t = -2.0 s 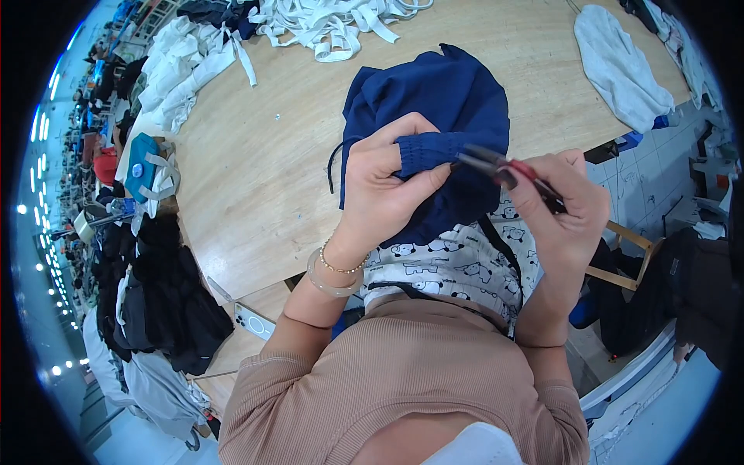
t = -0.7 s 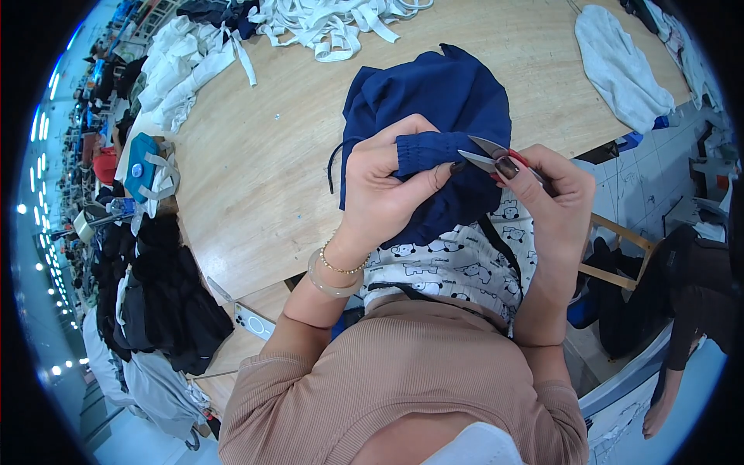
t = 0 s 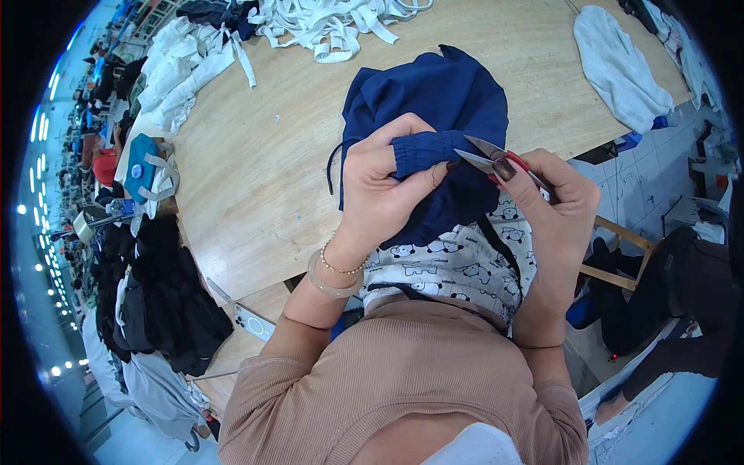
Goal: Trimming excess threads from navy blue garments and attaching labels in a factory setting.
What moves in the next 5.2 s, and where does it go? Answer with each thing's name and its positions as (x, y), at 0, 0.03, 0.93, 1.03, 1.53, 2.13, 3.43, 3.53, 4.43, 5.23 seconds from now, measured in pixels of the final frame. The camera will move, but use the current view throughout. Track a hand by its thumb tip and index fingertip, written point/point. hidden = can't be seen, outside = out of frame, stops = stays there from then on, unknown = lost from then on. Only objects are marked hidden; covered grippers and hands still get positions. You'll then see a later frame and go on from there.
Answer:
navy blue shorts with drawstring: (435, 126) (435, 126) (435, 124) (436, 123) (436, 124) (434, 123) (446, 146) (438, 154) (433, 136) (432, 136)
red-handled thread snips: (507, 163) (507, 163) (510, 166) (511, 166) (508, 165) (508, 169) (506, 144) (498, 165) (512, 155) (505, 152)
right hand: (497, 170)/(502, 165) (497, 169)/(501, 165) (495, 173)/(502, 165) (497, 173)/(504, 165) (496, 173)/(503, 165) (499, 177)/(505, 169) (482, 166)/(487, 142) (484, 171)/(483, 153) (496, 163)/(519, 166) (489, 155)/(498, 159)

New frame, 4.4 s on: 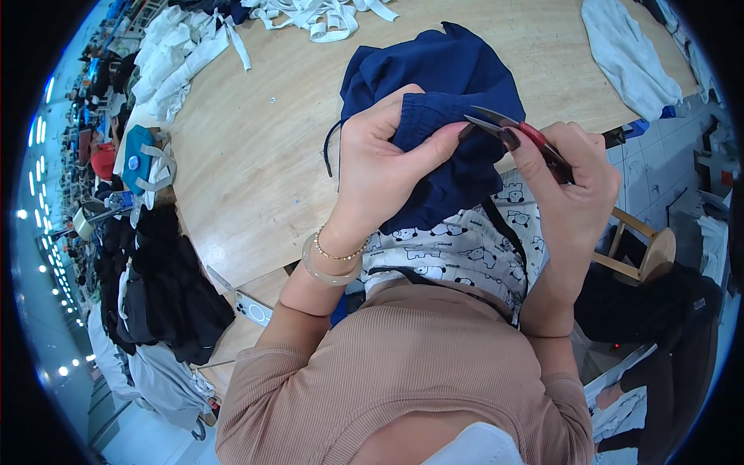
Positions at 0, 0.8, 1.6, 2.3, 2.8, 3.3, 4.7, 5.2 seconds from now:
red-handled thread snips: (523, 135) (515, 132) (516, 133) (516, 133) (515, 135) (511, 134) (526, 195) (556, 205)
left hand: (458, 134)/(459, 121) (458, 137)/(459, 127) (461, 138)/(459, 125) (460, 138)/(458, 125) (460, 141)/(459, 126) (468, 147)/(468, 131) (461, 161)/(475, 130) (475, 148)/(485, 126)
right hand: (505, 144)/(530, 147) (498, 134)/(507, 140) (497, 139)/(518, 148) (499, 139)/(519, 148) (497, 139)/(512, 145) (496, 136)/(500, 141) (473, 138)/(484, 125) (512, 143)/(510, 145)

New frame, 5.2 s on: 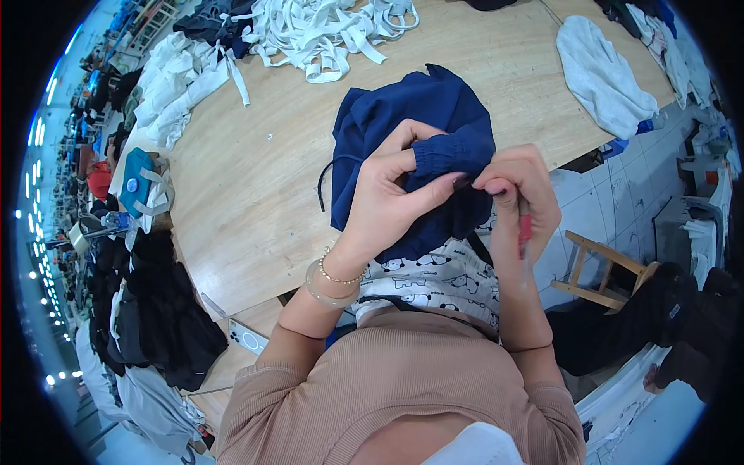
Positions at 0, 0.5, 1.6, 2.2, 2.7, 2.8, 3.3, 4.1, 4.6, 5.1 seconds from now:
navy blue shorts with drawstring: (425, 156) (430, 155) (417, 174) (386, 130) (435, 166) (434, 167) (435, 172) (425, 156) (419, 152) (418, 151)
red-handled thread snips: (524, 229) (530, 211) (520, 73) (488, 33) (536, 100) (527, 107) (475, 97) (527, 152) (501, 165) (500, 165)
left hand: (453, 184)/(461, 164) (451, 168)/(457, 158) (445, 121)/(439, 106) (381, 11)/(340, 38) (433, 197)/(432, 174) (453, 204)/(456, 180) (450, 209)/(448, 183) (442, 170)/(443, 156) (437, 165)/(441, 147) unknown
right hand: (482, 179)/(482, 180) (486, 174)/(476, 203) (464, 83)/(431, 72) (411, 58)/(383, 44) (473, 89)/(461, 104) (470, 92)/(466, 117) (430, 99)/(419, 120) (515, 157)/(523, 148) (495, 167)/(505, 157) (495, 166)/(503, 158)

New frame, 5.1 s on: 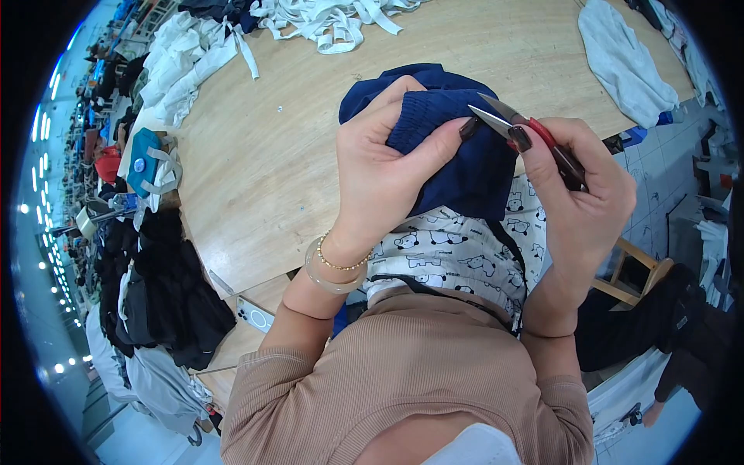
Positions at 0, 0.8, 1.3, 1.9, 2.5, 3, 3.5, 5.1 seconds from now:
red-handled thread snips: (529, 136) (513, 125) (509, 117) (528, 111) (520, 126) (517, 125) (502, 119) (517, 121)
right hand: (523, 137)/(532, 129) (510, 126)/(507, 117) (512, 113)/(503, 107) (542, 98)/(519, 100) (516, 124)/(520, 120) (512, 122)/(515, 122) (503, 113)/(493, 109) (514, 120)/(519, 120)

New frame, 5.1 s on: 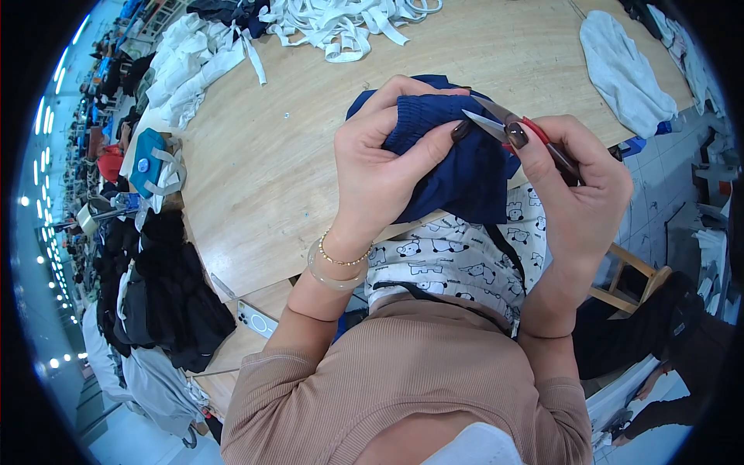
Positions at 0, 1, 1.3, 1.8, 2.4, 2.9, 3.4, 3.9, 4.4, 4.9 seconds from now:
red-handled thread snips: (521, 135) (512, 131) (514, 131) (512, 122) (539, 120) (524, 136) (514, 129) (529, 124) (523, 135) (512, 131)
right hand: (518, 134)/(522, 134) (511, 129)/(509, 127) (514, 128)/(511, 125) (515, 117)/(504, 111) (546, 110)/(540, 109) (523, 134)/(526, 137) (514, 126)/(512, 125) (528, 120)/(525, 118) (520, 131)/(522, 136) (508, 126)/(507, 125)

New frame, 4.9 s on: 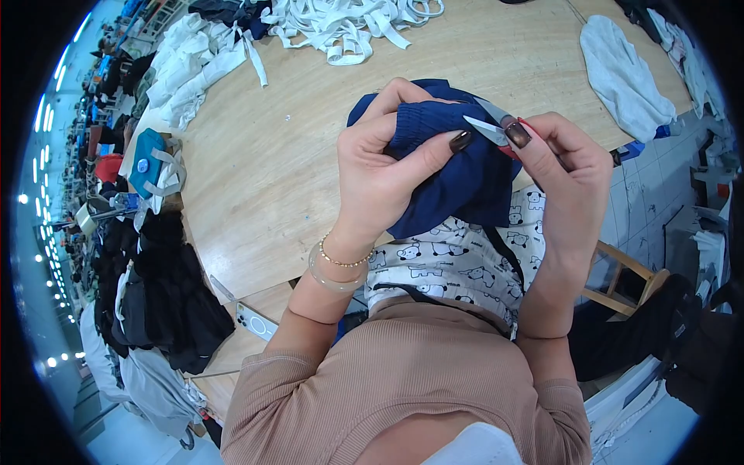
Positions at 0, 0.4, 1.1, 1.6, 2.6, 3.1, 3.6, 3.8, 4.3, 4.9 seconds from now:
red-handled thread snips: (514, 137) (510, 136) (511, 135) (517, 139) (531, 147) (523, 147) (520, 143) (512, 139) (522, 144) (519, 143)
right hand: (510, 132)/(509, 132) (508, 132)/(501, 129) (510, 131)/(506, 125) (512, 132)/(511, 129) (527, 142)/(529, 142) (521, 145)/(525, 150) (515, 141)/(518, 139) (510, 137)/(507, 131) (517, 144)/(523, 140) (513, 142)/(518, 139)

